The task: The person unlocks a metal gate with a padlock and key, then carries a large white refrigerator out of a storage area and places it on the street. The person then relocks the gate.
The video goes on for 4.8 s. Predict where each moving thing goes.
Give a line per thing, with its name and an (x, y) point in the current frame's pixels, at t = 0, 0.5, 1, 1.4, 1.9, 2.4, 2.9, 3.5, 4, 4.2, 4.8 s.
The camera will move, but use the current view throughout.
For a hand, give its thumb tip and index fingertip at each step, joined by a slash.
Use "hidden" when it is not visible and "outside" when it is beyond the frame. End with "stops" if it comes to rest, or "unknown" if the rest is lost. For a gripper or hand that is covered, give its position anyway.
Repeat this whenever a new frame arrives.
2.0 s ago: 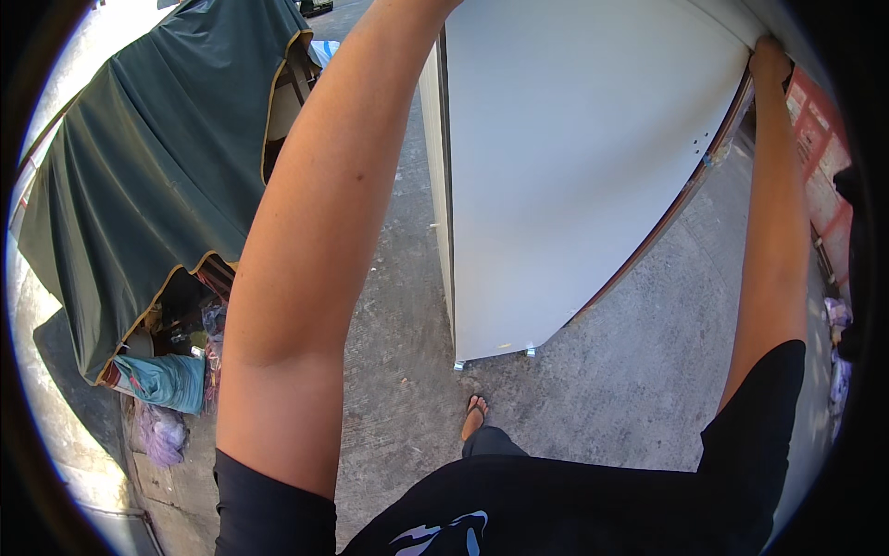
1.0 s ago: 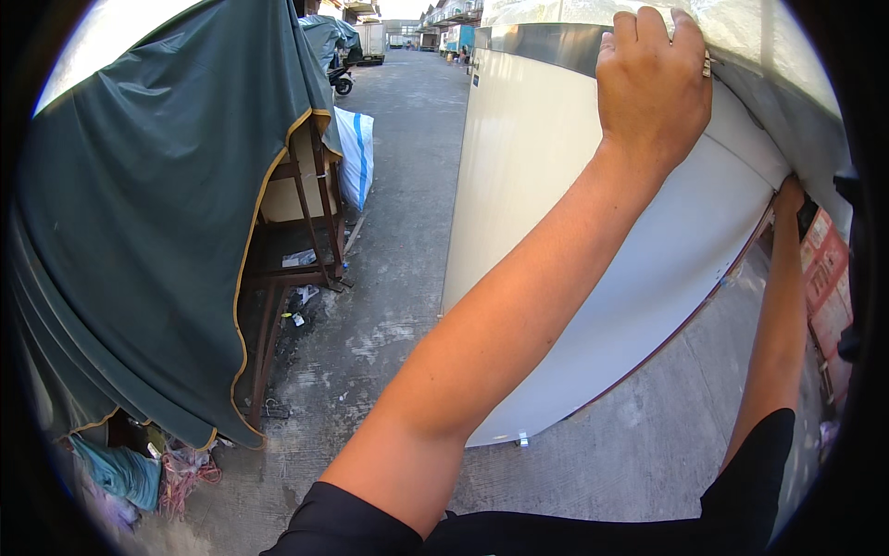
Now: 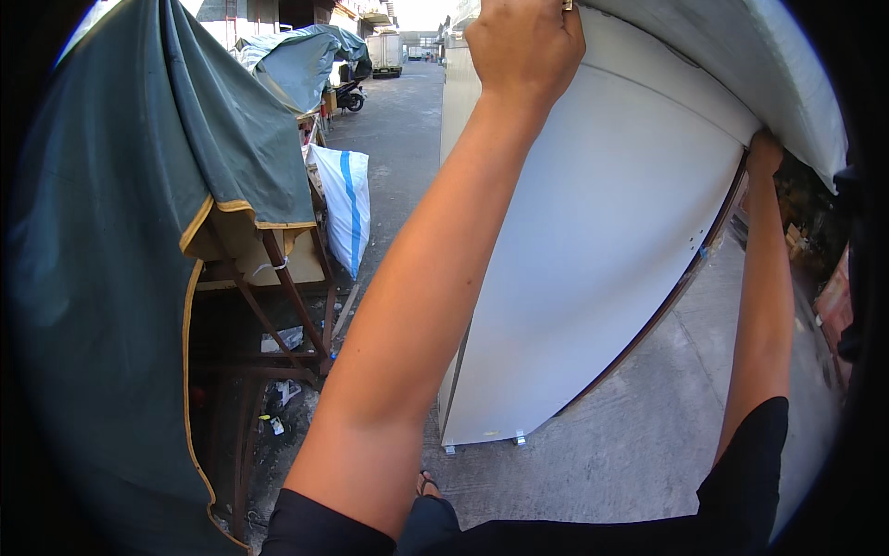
large white refrigerator: (576, 243) (530, 176) (496, 122) (472, 107) (459, 96) (450, 77) (442, 73) (437, 70) (437, 71) (434, 71) (426, 70)
brass padlock with key: (568, 4) (496, 26) (463, 36) (448, 39) (436, 41) (422, 43) (419, 43) (417, 45) (425, 44) hidden hidden
left hand: (564, 5)/outside (489, 23)/(486, 11) (460, 36)/(459, 27) (442, 39)/(441, 34) (434, 41)/(433, 34) (424, 42)/(423, 40) (420, 43)/(419, 41) (418, 45)/(417, 43) (424, 44)/(423, 41) (421, 44)/(420, 42) (414, 45)/(413, 44)
right hand: (761, 137)/(765, 134) (681, 96)/(684, 95) (612, 72)/(615, 72) (570, 58)/(574, 59) (538, 54)/(545, 56) (503, 47)/(508, 49) (487, 45)/(491, 45) (477, 47)/(475, 46) (474, 46)/(474, 45) (468, 46)/(469, 45) (462, 48)/(463, 46)

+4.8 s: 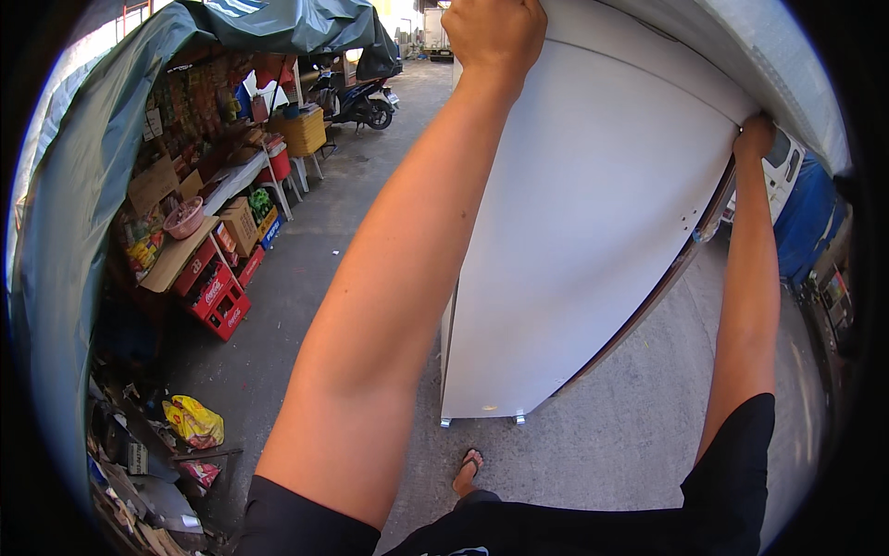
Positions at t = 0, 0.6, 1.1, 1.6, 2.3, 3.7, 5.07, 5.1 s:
large white refrigerator: (569, 215) (509, 120) (500, 98) (488, 81) (483, 77) (481, 63) (478, 55) (478, 56)
left hand: outside (465, 11)/(464, 9) (468, 22)/(466, 20) (462, 25)/(461, 24) (468, 32)/(465, 27) (470, 35)/(469, 32) stops
right hand: (754, 123)/(759, 111) (642, 65)/(648, 67) (598, 58)/(601, 57) (569, 46)/(573, 49) (551, 45)/(555, 46) (526, 42)/(528, 42) (512, 41)/(513, 39) (512, 41)/(513, 39)

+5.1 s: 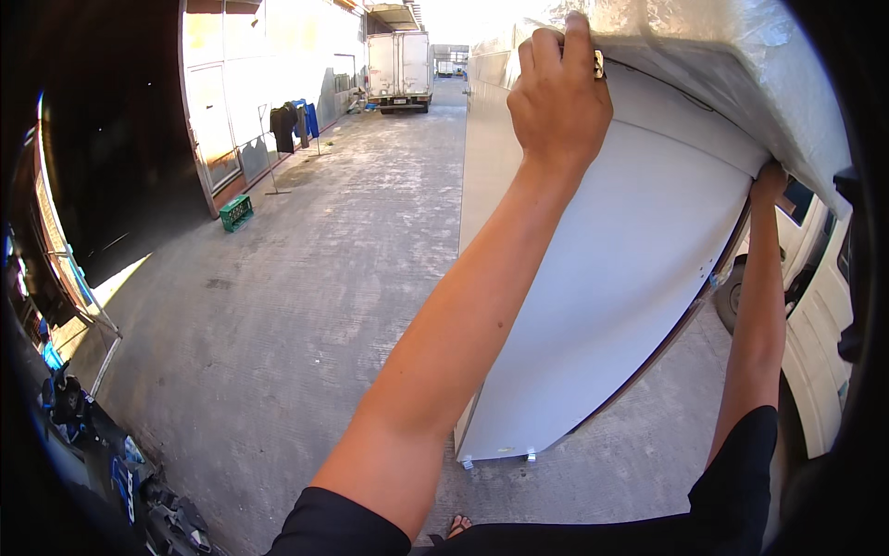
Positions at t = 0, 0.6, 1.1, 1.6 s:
large white refrigerator: (590, 271) (526, 177) (494, 137) (472, 111)
brass padlock with key: (599, 64) (503, 60) (463, 59) (446, 57)
left hand: (579, 73)/(574, 28) (497, 63)/(489, 48) (461, 57)/(458, 49) (444, 56)/(442, 51)
right hand: (770, 166)/(776, 153) (661, 107)/(666, 100) (596, 81)/(598, 77) (551, 67)/(554, 67)

